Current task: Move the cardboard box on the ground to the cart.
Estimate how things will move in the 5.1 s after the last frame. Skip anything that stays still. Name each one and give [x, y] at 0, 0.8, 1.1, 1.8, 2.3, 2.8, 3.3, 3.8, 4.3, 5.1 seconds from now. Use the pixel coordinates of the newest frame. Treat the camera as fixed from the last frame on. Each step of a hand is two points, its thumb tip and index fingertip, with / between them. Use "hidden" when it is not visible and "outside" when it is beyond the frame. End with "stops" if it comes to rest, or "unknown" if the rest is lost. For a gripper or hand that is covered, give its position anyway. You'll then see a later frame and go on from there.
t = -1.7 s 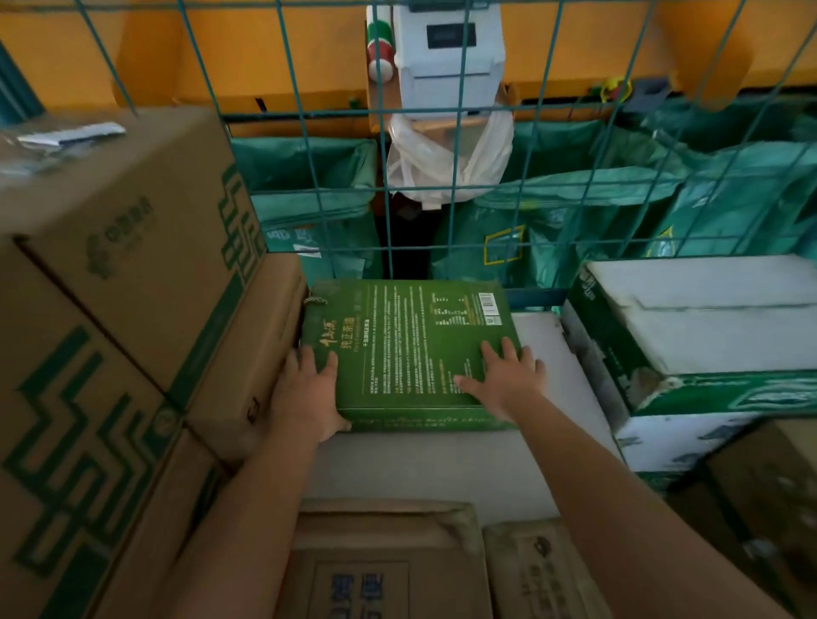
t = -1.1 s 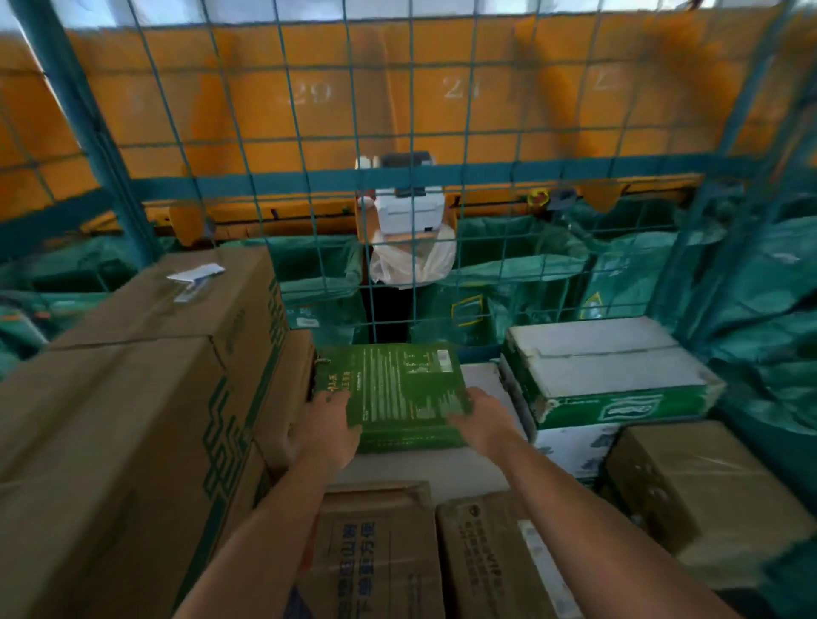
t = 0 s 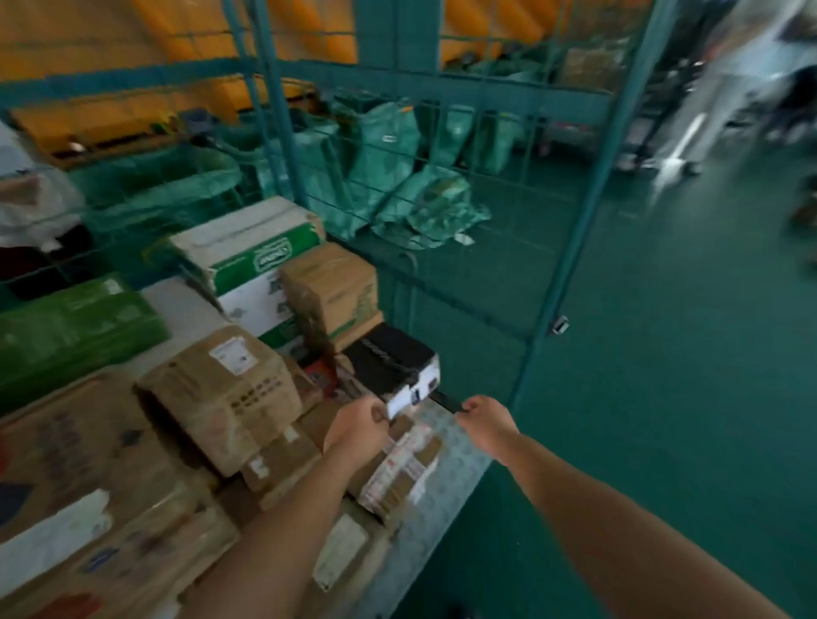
left hand: [386, 417]/[387, 413] outside outside outside outside outside outside outside outside outside
right hand: [465, 416]/[465, 424] outside outside outside outside outside outside outside outside outside

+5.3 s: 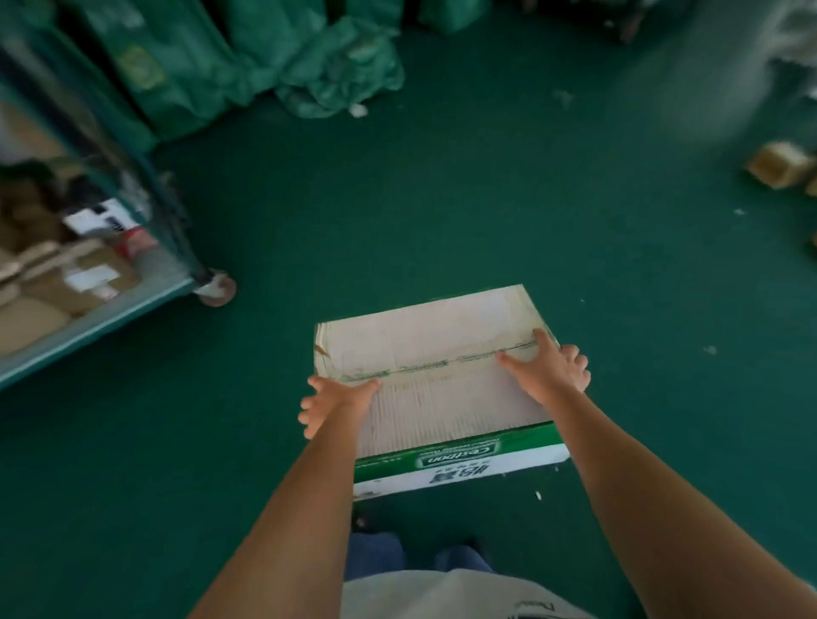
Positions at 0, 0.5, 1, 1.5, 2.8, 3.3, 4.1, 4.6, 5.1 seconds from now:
white and green Cestbon carton with plain top: [440, 383] [200, 344] [36, 260] outside outside outside outside outside outside
left hand: [381, 377]/[308, 377] [76, 349]/[16, 380] outside outside outside outside outside outside outside
right hand: [499, 348]/[541, 327] [208, 285]/[251, 252] [26, 183]/[75, 169] outside outside outside outside outside outside

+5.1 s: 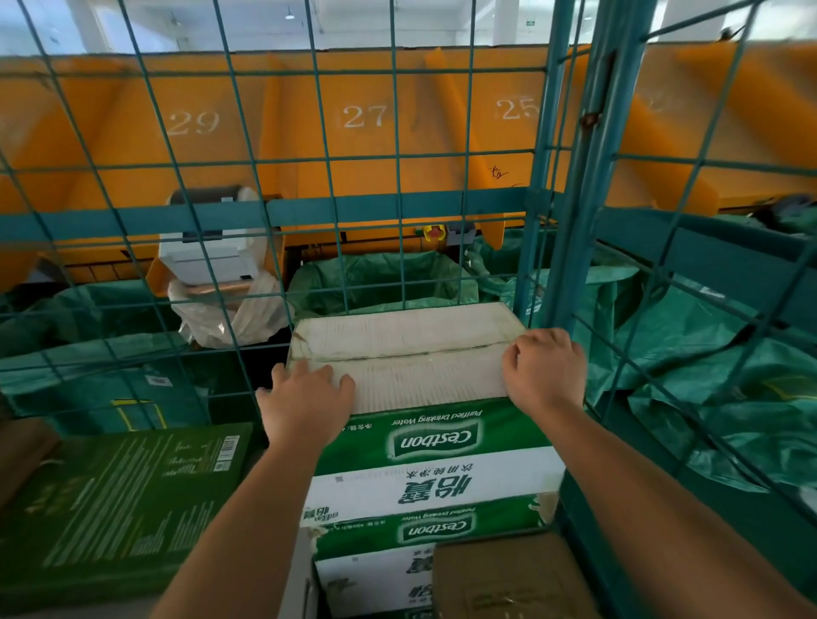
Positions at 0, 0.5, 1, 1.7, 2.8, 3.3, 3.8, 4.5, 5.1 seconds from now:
left hand: [341, 376]/[323, 383] [257, 507]/[264, 521] unknown
right hand: [514, 341]/[519, 354] [507, 503]/[503, 471] outside unknown

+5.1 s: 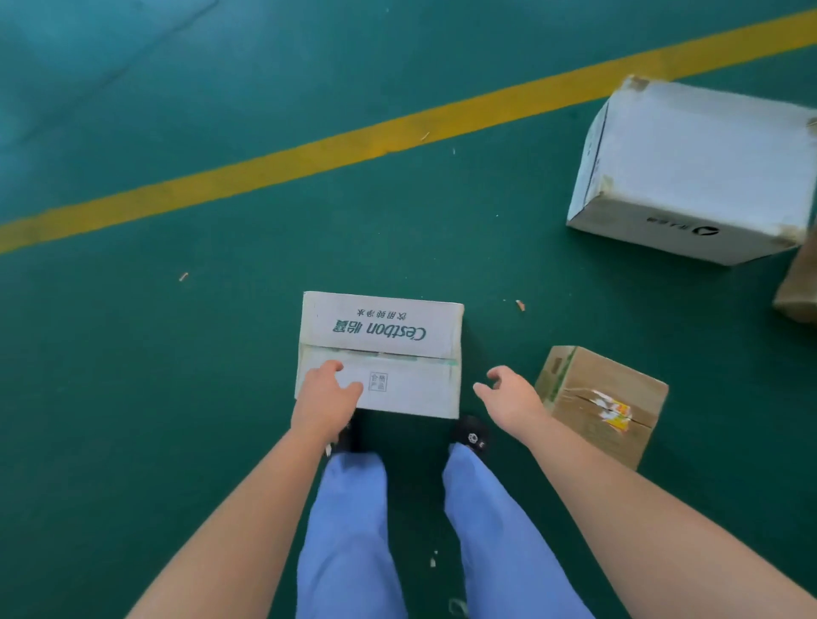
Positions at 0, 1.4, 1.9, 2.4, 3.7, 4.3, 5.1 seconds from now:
white and green Cestbon carton with printed top: [380, 354] [474, 325] outside hidden hidden hidden hidden
left hand: [356, 379]/[339, 360] [402, 262]/[343, 214] unknown
right hand: [478, 381]/[489, 372] [567, 357]/[641, 356] unknown

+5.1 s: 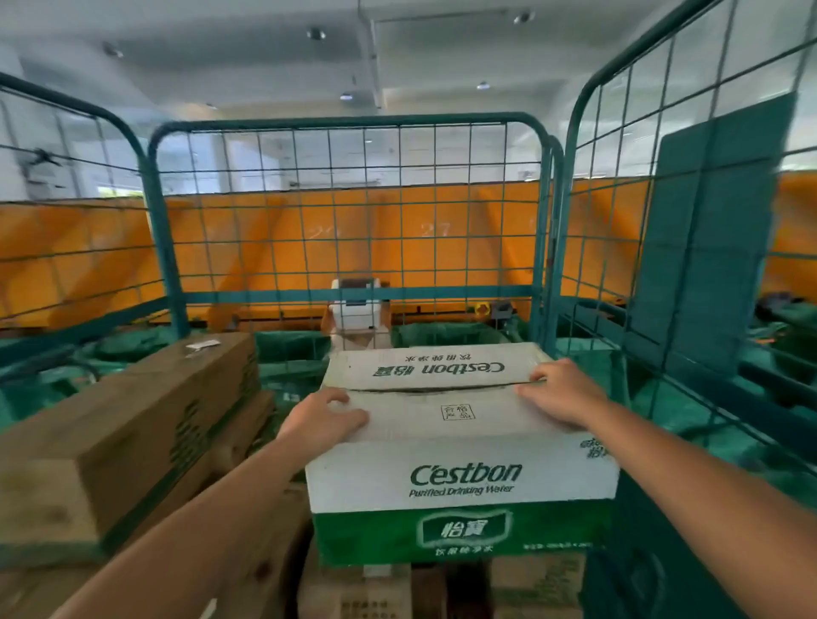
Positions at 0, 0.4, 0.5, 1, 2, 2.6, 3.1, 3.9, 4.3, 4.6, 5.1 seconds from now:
white and green Cestbon carton with printed top: [457, 447] [456, 381] [456, 366] [473, 352] [482, 330] [479, 327] [482, 332] [482, 332] hidden hidden hidden
left hand: [367, 404]/[351, 391] [389, 373]/[380, 341] [390, 370]/[385, 331] [421, 342]/[412, 315] [444, 326]/[429, 298] [439, 325]/[430, 297] [406, 334]/[409, 333] outside unknown
right hand: [513, 381]/[524, 377] [500, 331]/[513, 331] [501, 315]/[513, 315] [506, 312]/[517, 315] [495, 332]/[505, 296] [500, 327]/[514, 297] [482, 335]/[491, 333] [341, 530]/[355, 544] outside unknown

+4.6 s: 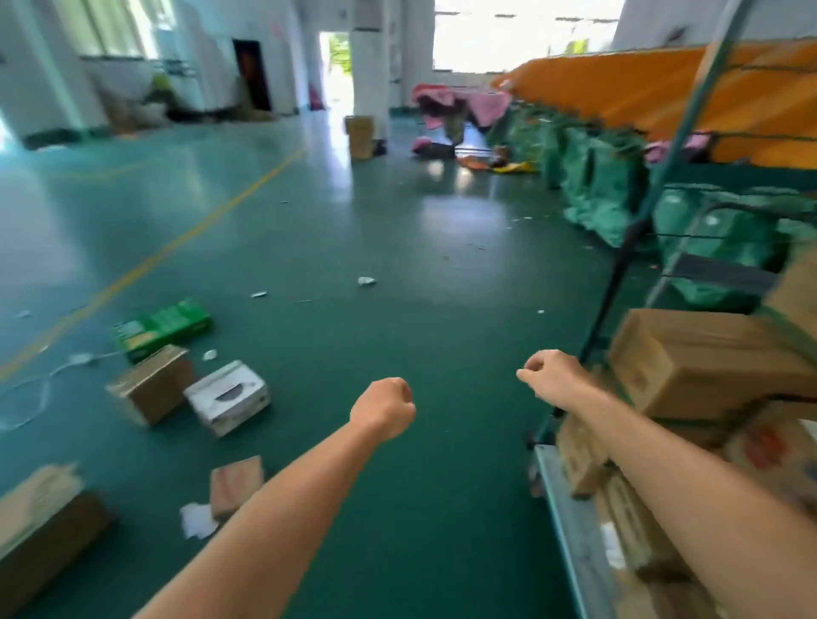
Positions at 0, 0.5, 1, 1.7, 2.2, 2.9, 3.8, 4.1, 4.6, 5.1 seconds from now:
brown China Post cardboard box: [45, 536] [45, 536] [45, 536] [45, 536] [45, 536] [36, 551] [3, 403] [66, 369] [218, 394] [412, 422]
left hand: [394, 404]/[402, 401] [218, 443]/[231, 440] [117, 456]/[120, 458] outside outside outside outside outside [157, 326]/[163, 324] [363, 329]/[367, 322]
right hand: [508, 371]/[514, 378] [316, 371]/[322, 374] [193, 370]/[197, 373] [17, 385]/[29, 387] outside [28, 498]/[64, 476] outside/[49, 336] [48, 320]/[103, 318] [190, 350]/[242, 377] [393, 374]/[447, 437]

